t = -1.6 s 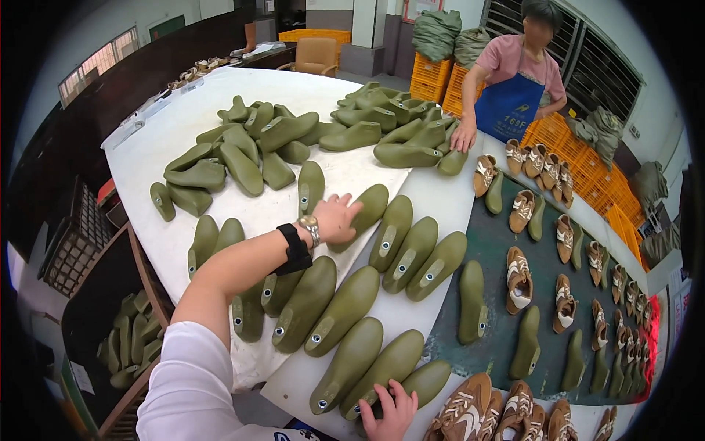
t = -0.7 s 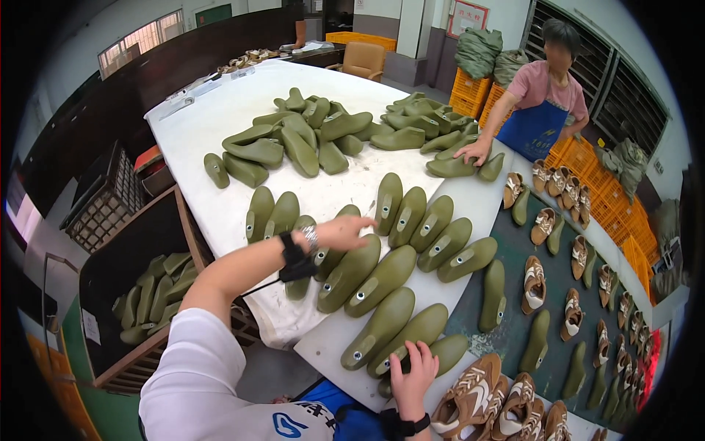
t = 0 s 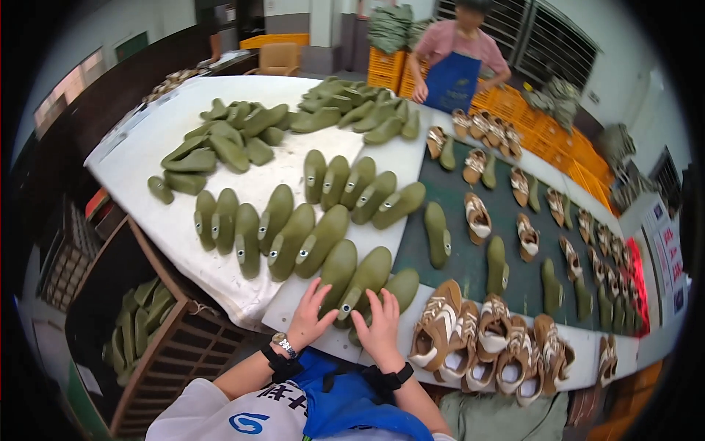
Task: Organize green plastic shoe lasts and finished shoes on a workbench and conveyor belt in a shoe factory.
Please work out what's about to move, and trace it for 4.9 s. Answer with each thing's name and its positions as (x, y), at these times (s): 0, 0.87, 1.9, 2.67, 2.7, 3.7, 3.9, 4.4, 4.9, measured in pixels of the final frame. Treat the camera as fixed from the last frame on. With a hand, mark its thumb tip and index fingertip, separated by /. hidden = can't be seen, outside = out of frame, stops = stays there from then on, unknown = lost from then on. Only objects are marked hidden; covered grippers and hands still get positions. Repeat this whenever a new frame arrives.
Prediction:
brown and white sneaker: (438, 323) (438, 323) (439, 321) (457, 270) (455, 268) (394, 299) (392, 297) (389, 292) (380, 304)
green plastic shoe last: (437, 234) (443, 235) (453, 255) stops
left hand: (334, 311)/(327, 286) (322, 327)/(314, 299) (319, 325)/(310, 299) (322, 324)/(313, 298) (322, 325)/(313, 299) (368, 317)/(367, 298) (369, 317)/(365, 299) (370, 313)/(390, 300) (349, 310)/(366, 307)
right hand: (356, 315)/(370, 294) (447, 257)/(451, 247) (408, 372)/(412, 363) (445, 324)/(459, 317) (444, 323)/(458, 315) (391, 326)/(393, 311) (395, 328)/(393, 313) (404, 319)/(410, 306) (394, 320)/(399, 311)

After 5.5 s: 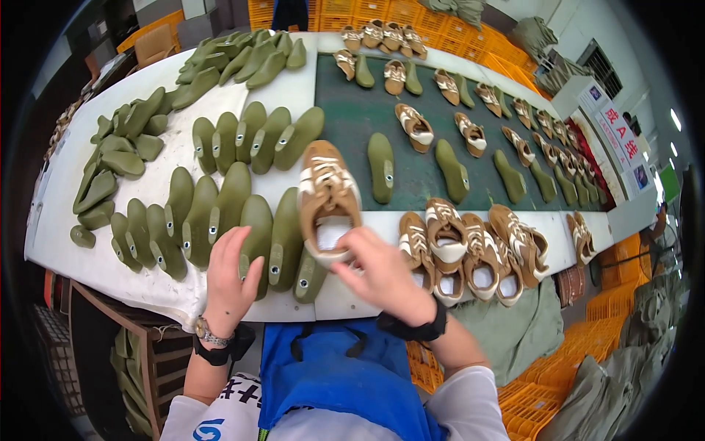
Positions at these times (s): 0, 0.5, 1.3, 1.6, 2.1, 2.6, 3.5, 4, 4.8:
brown and white sneaker: (329, 202) (356, 131) (356, 118) stops
left hand: (257, 261)/(248, 231) (246, 295)/(241, 283) (244, 295)/(241, 287) (247, 288)/(243, 281) (237, 347)/(235, 343) (244, 354)/(242, 352) (245, 376)/(243, 374) (126, 253)/(118, 245) (145, 256)/(142, 241)
right hand: (339, 265)/(345, 246) (360, 147)/(367, 138) (389, 173)/(390, 163) (362, 189)/(357, 170) (279, 257)/(274, 236) (272, 258)/(273, 243) (272, 263)/(274, 250) (276, 257)/(275, 238) (181, 242)/(186, 232)

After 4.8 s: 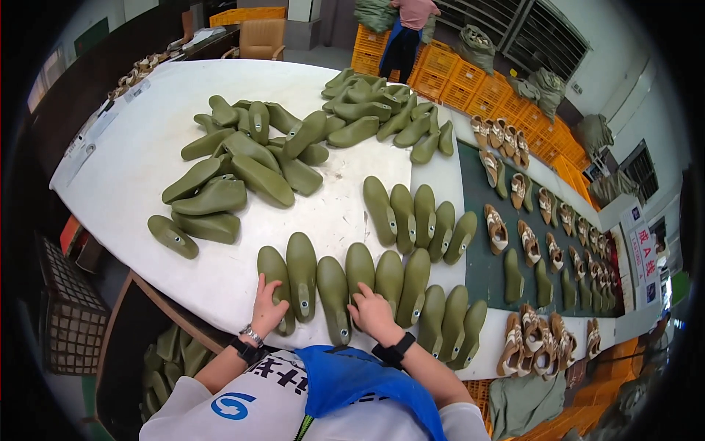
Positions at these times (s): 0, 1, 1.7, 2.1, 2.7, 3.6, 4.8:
green plastic shoe last: (379, 209) (385, 207) (396, 207) (410, 216) (410, 219) (417, 216) (417, 216)
green plastic shoe last: (403, 217) (407, 209) (418, 209) (430, 216) (429, 219) (438, 230) (438, 230)
green plastic shoe last: (424, 215) (427, 213) (438, 212) (449, 215) (448, 213) (454, 213) (454, 213)
green plastic shoe last: (442, 229) (444, 230) (452, 232) (462, 238) (464, 235) (470, 243) (470, 243)
green plastic shoe last: (460, 237) (463, 233) (472, 240) (479, 254) (480, 243) stops
green plastic shoe last: (262, 180) (262, 180) (262, 180) (262, 180) (262, 180) (269, 191) (369, 213)
green plastic shoe last: (300, 175) (300, 175) (300, 175) (300, 175) (300, 175) (295, 173) (391, 209)
left hand: (284, 302)/(279, 283) (279, 304)/(276, 288) (282, 304)/(278, 289) (281, 305)/(279, 289) (283, 305)/(277, 289) (260, 191)/(269, 175) (371, 201)/(357, 184)
right hand: (351, 305)/(356, 296) (388, 222)/(401, 224) (398, 222)/(412, 224) (414, 231)/(428, 232) (415, 239)/(429, 239) (310, 204)/(303, 177) (388, 232)/(404, 219)

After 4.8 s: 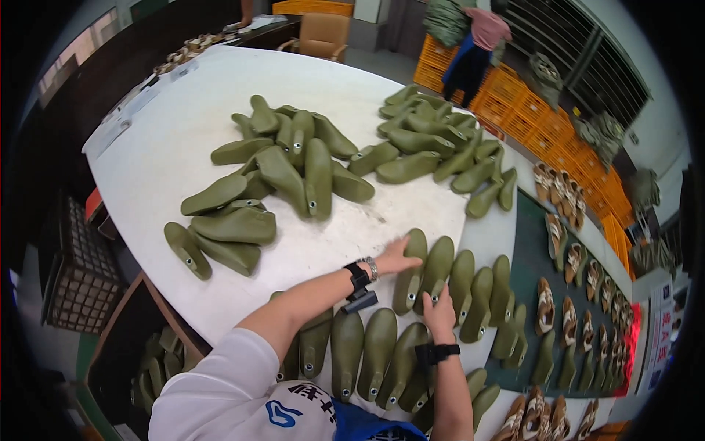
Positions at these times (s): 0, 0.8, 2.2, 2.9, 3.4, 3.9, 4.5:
green plastic shoe last: (317, 179) (373, 245) (396, 250) stops
green plastic shoe last: (283, 179) (283, 179) (322, 152) (330, 240) (371, 249) stops
green plastic shoe last: (348, 183) (348, 183) (348, 183) (348, 183) (349, 183) (314, 192) (318, 242)
left hand: (415, 258)/(404, 231) (385, 267)/(377, 237) (338, 180)/(327, 158) (327, 250)/(328, 256) (362, 216)/(344, 190) (294, 178)/(293, 173) (327, 253)/(313, 227)

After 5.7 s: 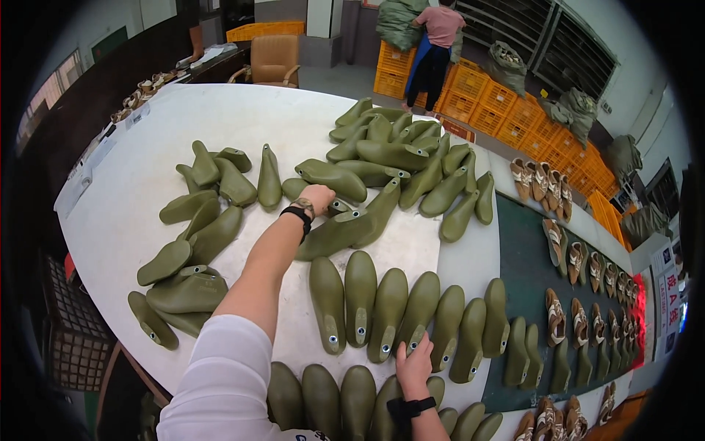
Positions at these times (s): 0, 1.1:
green plastic shoe last: (317, 198) (304, 304)
left hand: (322, 207)/(324, 199) (315, 287)/(299, 266)

